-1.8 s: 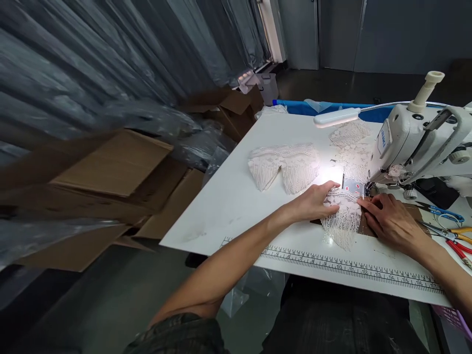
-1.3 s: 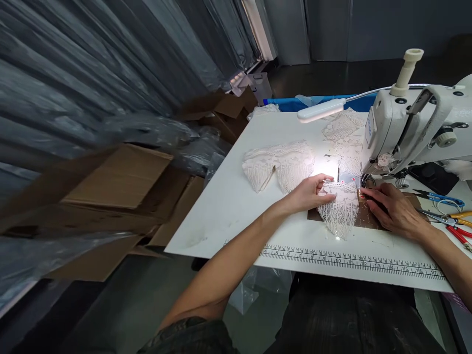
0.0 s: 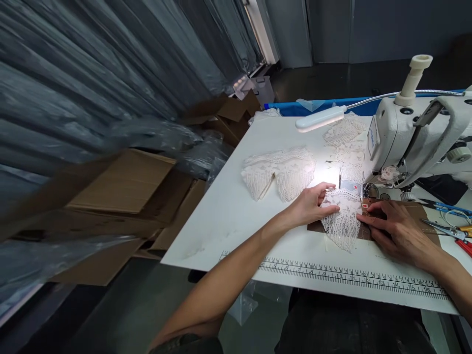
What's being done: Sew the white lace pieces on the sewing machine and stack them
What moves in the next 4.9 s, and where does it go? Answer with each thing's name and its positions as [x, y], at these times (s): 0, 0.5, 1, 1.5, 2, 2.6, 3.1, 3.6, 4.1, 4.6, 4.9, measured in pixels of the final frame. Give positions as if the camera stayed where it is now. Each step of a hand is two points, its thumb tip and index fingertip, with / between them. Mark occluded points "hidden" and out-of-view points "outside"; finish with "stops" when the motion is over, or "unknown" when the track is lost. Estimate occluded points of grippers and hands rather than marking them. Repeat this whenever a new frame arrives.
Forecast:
white fringed lace piece: [342, 216] [342, 218] [344, 220] [346, 219] [350, 220] [350, 225] [354, 218] [354, 217] [355, 218] [356, 217] [357, 214]
left hand: [339, 209]/[337, 190] [338, 213]/[338, 190] [343, 212]/[340, 194] [358, 219]/[358, 205] [358, 218]/[354, 205] [357, 221]/[355, 204] [362, 212]/[359, 197] [361, 210]/[360, 198] [363, 211]/[361, 196] [362, 211]/[359, 204] [362, 206]/[359, 197]
right hand: [372, 225]/[355, 219] [372, 225]/[355, 218] [372, 225]/[355, 218] [371, 223]/[356, 217] [370, 224]/[356, 217] [371, 225]/[357, 218] [375, 219]/[361, 211] [376, 217]/[360, 210] [375, 217]/[361, 210] [374, 216]/[361, 207] [372, 210]/[362, 200]

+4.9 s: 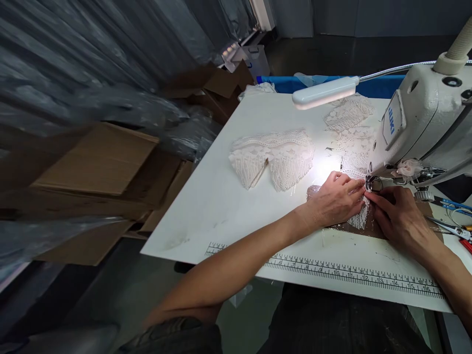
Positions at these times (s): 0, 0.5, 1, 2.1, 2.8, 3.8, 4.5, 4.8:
white fringed lace piece: [358, 208] [360, 201] [359, 196] [356, 196] [359, 190] [357, 194] [356, 185] [355, 179]
left hand: [365, 201]/[362, 191] [361, 184]/[363, 175] [361, 192]/[362, 185] [361, 203]/[366, 201] [360, 212]/[360, 213] [357, 224]/[359, 221] [360, 220]/[357, 212] [361, 219]/[363, 204]
right hand: [376, 206]/[364, 193] [377, 206]/[365, 196] [396, 214]/[381, 195] [374, 220]/[359, 209] [377, 224]/[362, 217] [377, 215]/[362, 204] [377, 207]/[364, 196] [376, 203]/[364, 190]

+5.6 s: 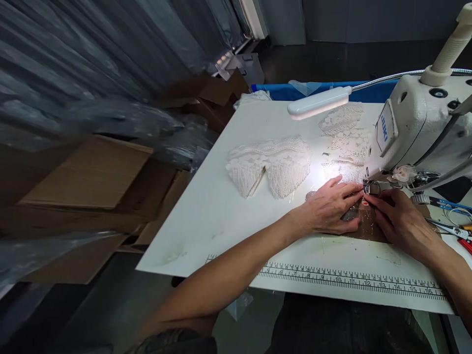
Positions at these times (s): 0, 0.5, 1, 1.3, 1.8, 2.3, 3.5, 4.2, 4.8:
white fringed lace piece: [350, 181] [350, 175] [349, 172] stops
white fringed lace piece: [268, 160] [268, 160] [268, 160] [268, 160] [268, 160] [268, 160] [336, 210] [331, 201] [372, 277]
white fringed lace piece: [347, 146] [347, 146] [347, 146] [347, 146] [350, 142] [346, 143] [347, 126] stops
left hand: [360, 218]/[364, 196] [361, 220]/[364, 190] [360, 220]/[365, 188] [362, 217]/[365, 186] [364, 145]/[366, 141] [355, 159]/[355, 139] [346, 215]/[342, 209] [322, 186]/[312, 191] [371, 254]/[389, 241]
right hand: [375, 209]/[363, 196] [387, 198]/[379, 197] [386, 194]/[382, 193] [386, 198]/[381, 191] [383, 207]/[376, 196] [384, 209]/[375, 193] [378, 215]/[368, 204] [378, 218]/[366, 208] [377, 284]/[381, 291]

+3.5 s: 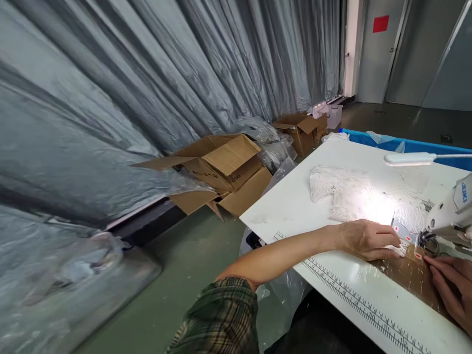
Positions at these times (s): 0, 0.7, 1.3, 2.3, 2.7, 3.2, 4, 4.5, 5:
white fringed lace piece: [383, 246] [380, 235] [421, 327] [414, 263] [423, 267] [400, 266] [387, 258] stops
left hand: [396, 252]/[392, 246] [379, 217]/[367, 218] [421, 297]/[444, 298] [385, 233]/[388, 221] [404, 279]/[409, 259] [414, 272]/[400, 234] [386, 245]/[388, 227] [390, 246]/[385, 221] [386, 244]/[387, 227]
right hand: [431, 271]/[420, 256] [433, 269]/[418, 256] [427, 323]/[426, 345] [452, 264]/[441, 265] unknown

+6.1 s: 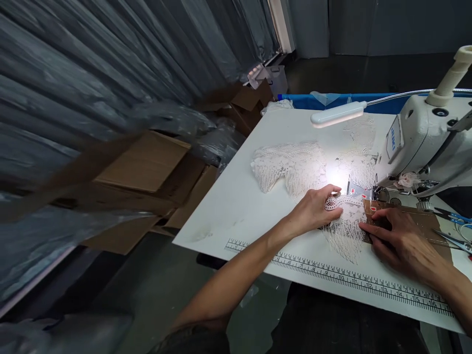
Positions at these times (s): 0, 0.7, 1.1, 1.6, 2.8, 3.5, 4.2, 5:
white fringed lace piece: [345, 224] [353, 229] [351, 228] [352, 227] [360, 219] [361, 218] [362, 218] [364, 213]
left hand: [338, 209]/[340, 192] [360, 225]/[360, 217] [354, 226]/[355, 216] [356, 226]/[350, 213] [367, 212]/[367, 196] [368, 213]/[370, 198] [369, 214]/[371, 201] [369, 206]/[371, 197]
right hand: [374, 236]/[359, 226] [375, 236]/[359, 228] [373, 235]/[359, 226] [373, 235]/[359, 226] [379, 223]/[365, 214] [379, 222]/[366, 215] [379, 221]/[367, 215] [379, 218]/[367, 206]

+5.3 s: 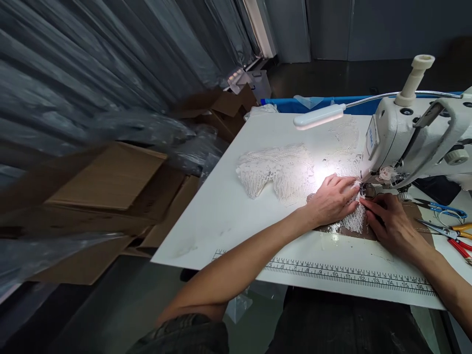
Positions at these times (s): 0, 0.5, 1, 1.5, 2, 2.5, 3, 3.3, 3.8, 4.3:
white fringed lace piece: [354, 207] [353, 205] [351, 207] [354, 204] [353, 199] [351, 200] [353, 198] [353, 198] [352, 197] [352, 193]
left hand: [357, 200]/[358, 189] [354, 227]/[347, 218] [358, 215]/[358, 209] [361, 210]/[347, 216] [356, 214]/[354, 218] [354, 215]/[352, 217] [353, 213]/[351, 219] [354, 215]/[352, 220] [354, 216]/[351, 219] [356, 213]/[355, 212]
right hand: [367, 213]/[358, 201] [392, 219]/[376, 212] [363, 217]/[361, 214] [366, 229]/[356, 215] [370, 229]/[361, 226] [371, 212]/[359, 204] [377, 207]/[365, 195] [370, 214]/[357, 205] [371, 213]/[358, 204] [371, 210]/[359, 199]

